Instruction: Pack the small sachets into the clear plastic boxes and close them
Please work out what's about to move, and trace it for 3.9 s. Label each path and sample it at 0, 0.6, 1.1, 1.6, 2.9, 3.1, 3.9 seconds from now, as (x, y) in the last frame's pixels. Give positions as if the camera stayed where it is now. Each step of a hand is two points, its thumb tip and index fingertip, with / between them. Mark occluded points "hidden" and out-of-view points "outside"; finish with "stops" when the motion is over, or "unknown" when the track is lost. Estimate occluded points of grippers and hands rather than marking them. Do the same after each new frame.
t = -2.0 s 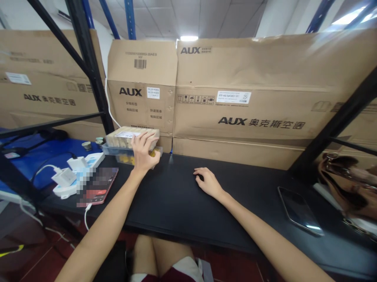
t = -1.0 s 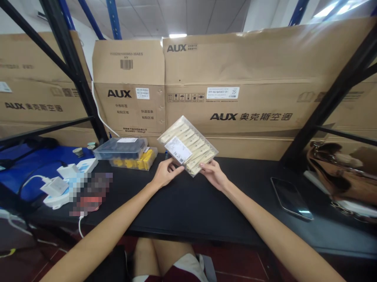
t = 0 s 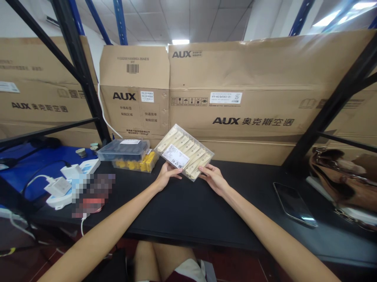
clear plastic box with white label: (184, 152) (176, 149) (182, 137) (181, 113) (246, 177) (240, 175) (240, 175)
clear plastic box with white label: (124, 150) (124, 150) (124, 150) (124, 150) (124, 150) (123, 151) (151, 167)
bunch of beige sachets: (185, 153) (178, 150) (186, 149) stops
bunch of blue sachets: (124, 151) (124, 151) (124, 151) (124, 151) (124, 151) (123, 152) (151, 169)
left hand: (183, 169)/(180, 160) (178, 159)/(174, 153) (182, 143)/(174, 136) (181, 120)/(172, 113) (140, 165)/(145, 145) (137, 165)/(143, 147) (168, 204)/(170, 194)
right hand: (198, 167)/(198, 165) (192, 170)/(193, 167) (192, 172)/(194, 169) (190, 176)/(190, 172) (261, 182)/(255, 186) (254, 187)/(261, 200) (179, 167)/(179, 164)

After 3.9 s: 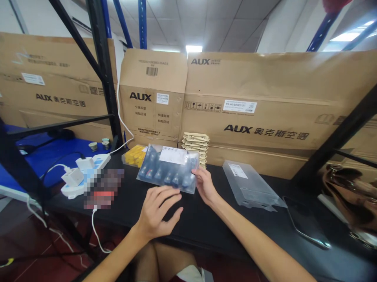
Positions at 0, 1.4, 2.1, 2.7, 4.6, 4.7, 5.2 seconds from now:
clear plastic box with white label: (168, 168) (154, 167) (155, 167) (157, 169) (193, 113) (194, 111) (195, 115)
bunch of blue sachets: (168, 170) (153, 170) (154, 170) (157, 172) (210, 175) stops
left hand: (177, 206)/(181, 196) (164, 186)/(158, 184) (163, 184)/(161, 185) (164, 182)/(160, 182) (192, 124)/(185, 120) (192, 123)/(185, 120) (194, 124)/(187, 124)
right hand: (190, 171)/(189, 168) (182, 182)/(186, 184) (180, 181)/(182, 179) (179, 180)/(191, 187) (197, 180)/(203, 174) unknown

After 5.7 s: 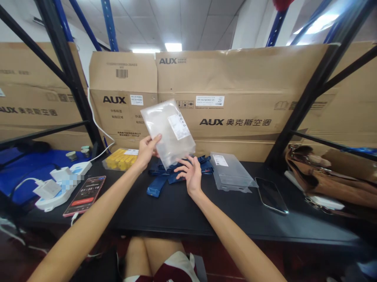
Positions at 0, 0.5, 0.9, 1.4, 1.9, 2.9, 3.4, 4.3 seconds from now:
clear plastic box with white label: (168, 132) (185, 156) (226, 163) (227, 170) stops
clear plastic box with white label: (121, 160) (121, 160) (121, 160) (126, 159) (147, 169) (159, 169) (160, 169) (166, 159)
bunch of yellow sachets: (121, 161) (121, 161) (121, 161) (126, 159) (145, 171) (158, 172) (159, 172) (166, 161)
left hand: (162, 134)/(160, 140) (168, 159)/(174, 163) (142, 171)/(144, 157) (141, 165)/(141, 154) (154, 198)/(165, 193) (153, 188)/(149, 177) (153, 188)/(151, 178) (159, 162)/(155, 159)
right hand: (191, 157)/(183, 158) (205, 175)/(206, 172) (237, 174)/(241, 175) (244, 178)/(241, 190) (165, 186)/(171, 173) (173, 193)/(179, 182) (175, 194)/(179, 188) (182, 191)/(187, 182)

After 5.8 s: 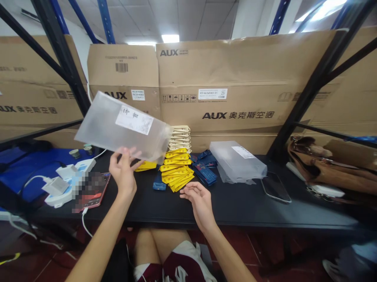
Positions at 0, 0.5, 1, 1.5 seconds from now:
clear plastic box with white label: (124, 128) (180, 174) (238, 155) (232, 152)
left hand: (129, 146)/(126, 149) (160, 177)/(162, 175) (174, 196)/(175, 197) (174, 196)/(176, 196)
right hand: (183, 188)/(187, 187) (194, 184)/(193, 176) (256, 152)/(255, 158) (262, 166)/(266, 169)

